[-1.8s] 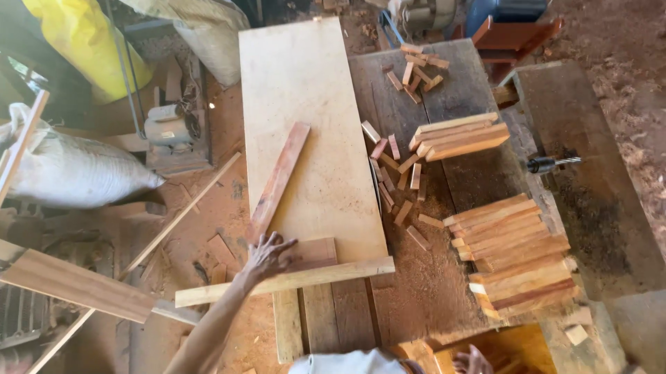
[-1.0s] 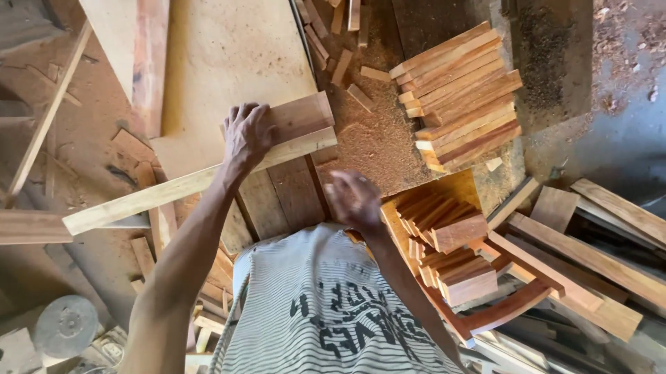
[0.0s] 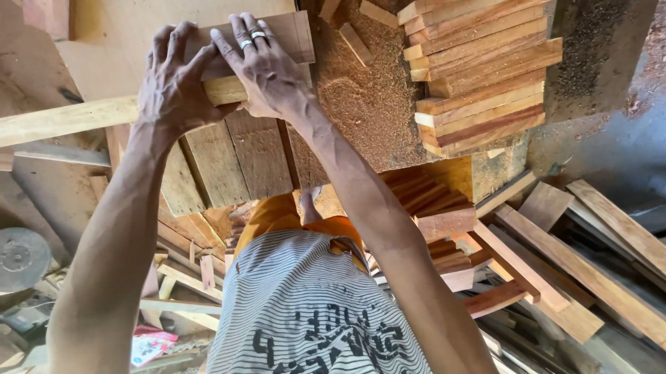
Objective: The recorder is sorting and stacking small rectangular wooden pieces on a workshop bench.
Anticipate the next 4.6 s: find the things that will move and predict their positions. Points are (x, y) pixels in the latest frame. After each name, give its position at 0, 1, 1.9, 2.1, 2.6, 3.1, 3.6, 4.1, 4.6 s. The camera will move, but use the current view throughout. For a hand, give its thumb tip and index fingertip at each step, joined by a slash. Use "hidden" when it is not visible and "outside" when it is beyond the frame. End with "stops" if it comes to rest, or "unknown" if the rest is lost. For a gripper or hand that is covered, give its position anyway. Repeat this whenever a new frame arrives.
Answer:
plywood saw sled with fence: (146, 26) (162, 3) outside stops
left hand: (231, 109)/(218, 43) (236, 107)/(210, 30) (236, 102)/(220, 57) (236, 101)/(221, 48) (233, 40)/(222, 31) (242, 114)/(228, 47) (242, 111)/(227, 52) (240, 109)/(224, 51) (239, 108)/(222, 50)
right hand: (248, 100)/(220, 27) (251, 100)/(216, 21) (238, 71)/(230, 42) (238, 80)/(229, 42) (258, 101)/(235, 30) (266, 79)/(237, 26) (265, 96)/(237, 27) (266, 97)/(238, 27) (255, 82)/(232, 25)

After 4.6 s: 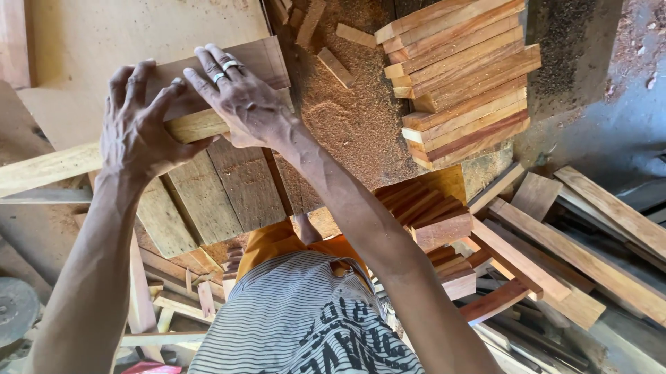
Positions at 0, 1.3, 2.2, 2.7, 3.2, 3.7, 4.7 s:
short brown wooden board: (216, 76) (191, 80) (195, 97) (167, 117) (114, 77) (160, 81) (175, 92)
plywood saw sled with fence: (135, 31) (110, 11) outside outside outside outside (76, 3)
left hand: (206, 145)/(180, 86) (197, 141)/(164, 79) (204, 165)/(166, 94) (150, 137)/(138, 127) (150, 103)/(150, 103) (150, 110)/(131, 72) (153, 117)/(126, 75)
right hand: (223, 115)/(189, 60) (223, 132)/(174, 64) (225, 143)/(175, 84) (208, 204)/(195, 169) (194, 121)/(186, 95) (163, 170)/(145, 89) (184, 158)/(144, 71)

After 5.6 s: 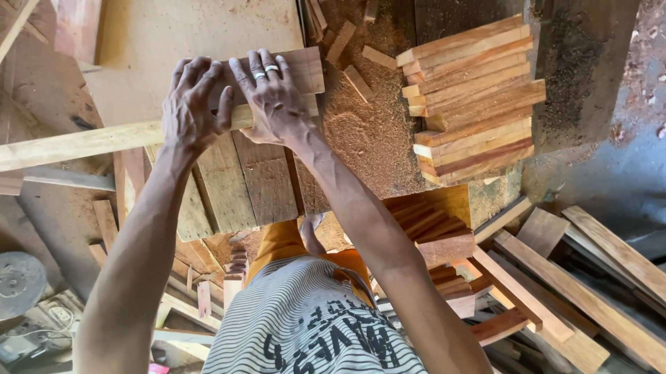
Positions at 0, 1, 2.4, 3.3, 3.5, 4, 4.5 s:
short brown wooden board: (258, 77) (259, 75) (263, 72) (257, 68) (255, 63) (298, 136) (330, 142)
plywood saw sled with fence: (187, 31) (188, 31) (187, 18) outside outside outside outside
left hand: (228, 95)/(214, 67) (220, 83)/(217, 63) (223, 75)/(223, 54) (221, 77)/(221, 51) (221, 69)/(221, 44) (274, 157)/(259, 123) (339, 173)/(333, 163)
right hand: (244, 129)/(239, 57) (244, 129)/(242, 55) (251, 125)/(245, 51) (248, 121)/(246, 47) (249, 118)/(245, 41) (274, 203)/(283, 141) (456, 258)/(456, 252)

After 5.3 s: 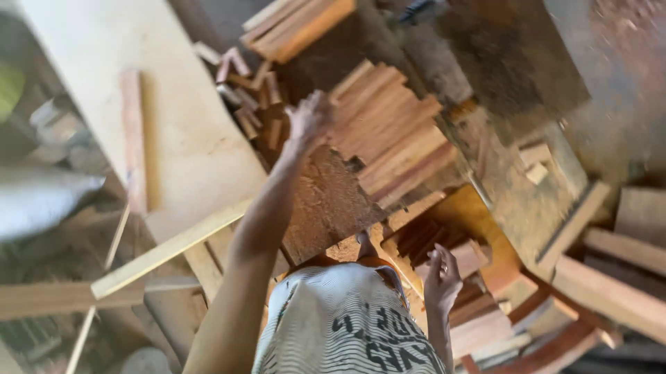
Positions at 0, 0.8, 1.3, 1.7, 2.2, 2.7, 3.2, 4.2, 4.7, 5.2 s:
short brown wooden board: (343, 86) (306, 111) stops
long reddish wooden plank: (133, 141) (114, 129) (171, 119) (194, 81) (211, 93) (245, 153) (257, 146) (299, 170) (329, 182) (361, 196)
pile of small wooden offcuts: (252, 96) (252, 96) (252, 96) (252, 96) (252, 96) (220, 111) (213, 112) (214, 93) stops
left hand: (325, 105)/(322, 97) (137, 193)/(106, 197) (225, 225)/(225, 214) (234, 284)/(231, 263) (232, 315)/(231, 307) (238, 308)/(239, 300) (235, 307)/(238, 300) (251, 241)/(235, 211) (259, 54)/outside (281, 38)/(269, 5)
right hand: (434, 254)/(436, 245) (402, 202)/(399, 200) (203, 225)/(206, 208) (228, 129)/(218, 103) (242, 139)/(229, 116) (261, 186)/(252, 166) (280, 190)/(273, 169) (311, 240)/(307, 206) unknown

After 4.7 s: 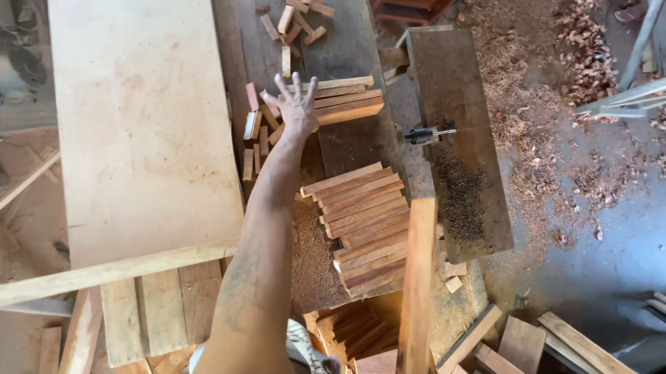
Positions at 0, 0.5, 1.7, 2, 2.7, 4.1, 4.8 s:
long reddish wooden plank: (349, 252) (380, 270) (265, 229) (300, 322) (254, 252) (239, 156) (228, 122)
pile of small wooden offcuts: (260, 130) (260, 130) (260, 130) (260, 130) (253, 137) (253, 85) (253, 82)
left hand: (305, 120)/(316, 76) (334, 117)/(335, 91) (143, 326)/(153, 317) (139, 331)/(149, 326) (154, 338)/(163, 330) outside outside

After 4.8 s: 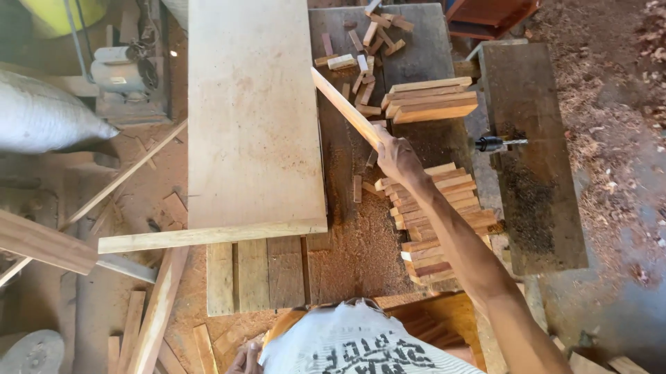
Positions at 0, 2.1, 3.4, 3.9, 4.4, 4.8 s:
long reddish wooden plank: (352, 112) (416, 122) (389, 139) (397, 35) (469, 75) (404, 220)
pile of small wooden offcuts: (356, 83) (355, 58) (367, 77) (384, 1) hidden hidden
right hand: (379, 141)/(377, 123) (476, 157)/(464, 131) (416, 166)/(406, 149) (431, 59)/(432, 52) (507, 109)/(509, 98) (452, 269)/(442, 252)

